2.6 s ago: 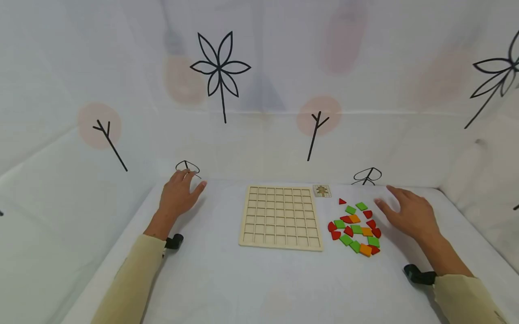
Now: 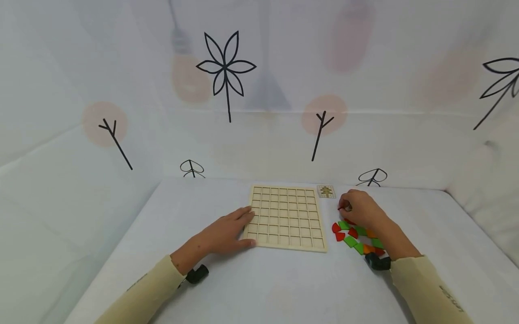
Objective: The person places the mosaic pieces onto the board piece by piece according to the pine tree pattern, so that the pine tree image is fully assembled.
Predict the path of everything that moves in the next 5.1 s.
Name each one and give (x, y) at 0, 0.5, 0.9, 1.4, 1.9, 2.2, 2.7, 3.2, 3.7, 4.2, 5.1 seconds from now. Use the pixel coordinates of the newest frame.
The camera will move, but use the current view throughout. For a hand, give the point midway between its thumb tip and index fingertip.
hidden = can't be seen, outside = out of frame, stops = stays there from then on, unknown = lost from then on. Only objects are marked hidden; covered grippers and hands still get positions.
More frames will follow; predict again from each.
red triangle mosaic piece: (341, 208) (335, 204) (320, 200) (299, 194) (286, 190) (282, 190) stops
right hand: (347, 213) (341, 209) (327, 204) (306, 198) (292, 193) (288, 192) (288, 194) (287, 193) (299, 188) (320, 194) (341, 223)

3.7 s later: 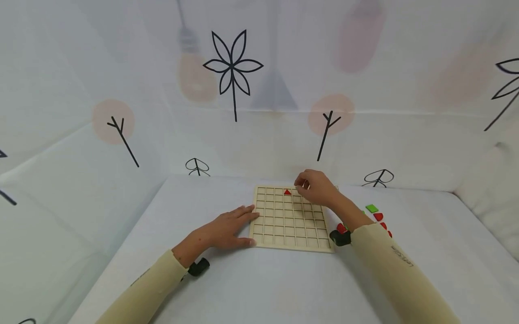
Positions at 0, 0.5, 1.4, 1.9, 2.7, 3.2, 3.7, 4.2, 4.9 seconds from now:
red trapezoid mosaic piece: (341, 229) (341, 229) (341, 229) (340, 229) (339, 227) (330, 218) (313, 205) (304, 197) (298, 194)
right hand: (304, 188) (325, 195) (347, 224) (347, 232) (347, 230) (340, 221) (321, 207) (313, 199) (307, 194)

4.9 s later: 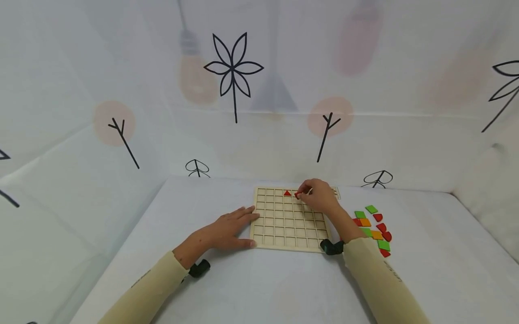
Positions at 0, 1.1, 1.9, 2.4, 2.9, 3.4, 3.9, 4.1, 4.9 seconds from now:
right hand: (307, 195) (306, 198) (309, 198) (318, 202) (337, 222) (350, 237) (349, 240) stops

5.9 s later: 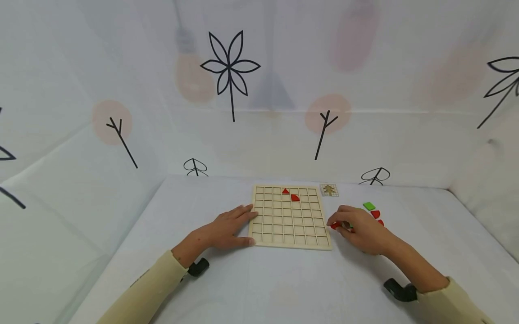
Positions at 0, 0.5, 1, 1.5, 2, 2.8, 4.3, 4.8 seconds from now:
red trapezoid mosaic piece: (335, 225) (328, 217) (320, 211) (304, 204) (298, 195) (280, 194) stops
right hand: (340, 230) (333, 223) (325, 215) (313, 203) (303, 193) (288, 192) (287, 196) (295, 198)

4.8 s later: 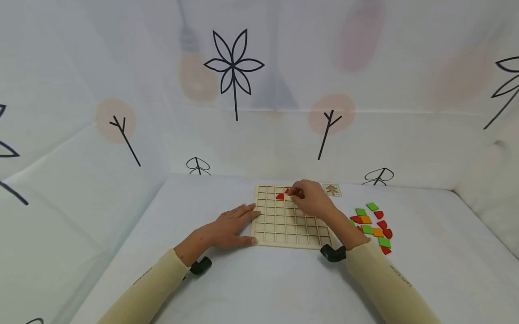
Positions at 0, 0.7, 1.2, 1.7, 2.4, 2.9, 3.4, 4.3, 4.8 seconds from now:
green square mosaic piece: (349, 224) (349, 224) (349, 224) (349, 224) (348, 222) (347, 224) (337, 218) (309, 204) (299, 197)
right hand: (298, 198) (320, 208) (341, 214) (355, 222) (352, 225) (353, 228) (344, 222) (317, 204) (308, 195)

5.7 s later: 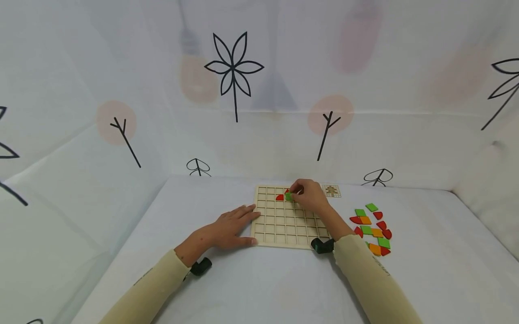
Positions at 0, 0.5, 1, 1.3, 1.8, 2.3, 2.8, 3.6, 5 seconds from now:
right hand: (298, 194) (298, 195) (298, 196) (303, 199) (323, 209) (346, 220) (362, 230) (363, 236) (363, 235)

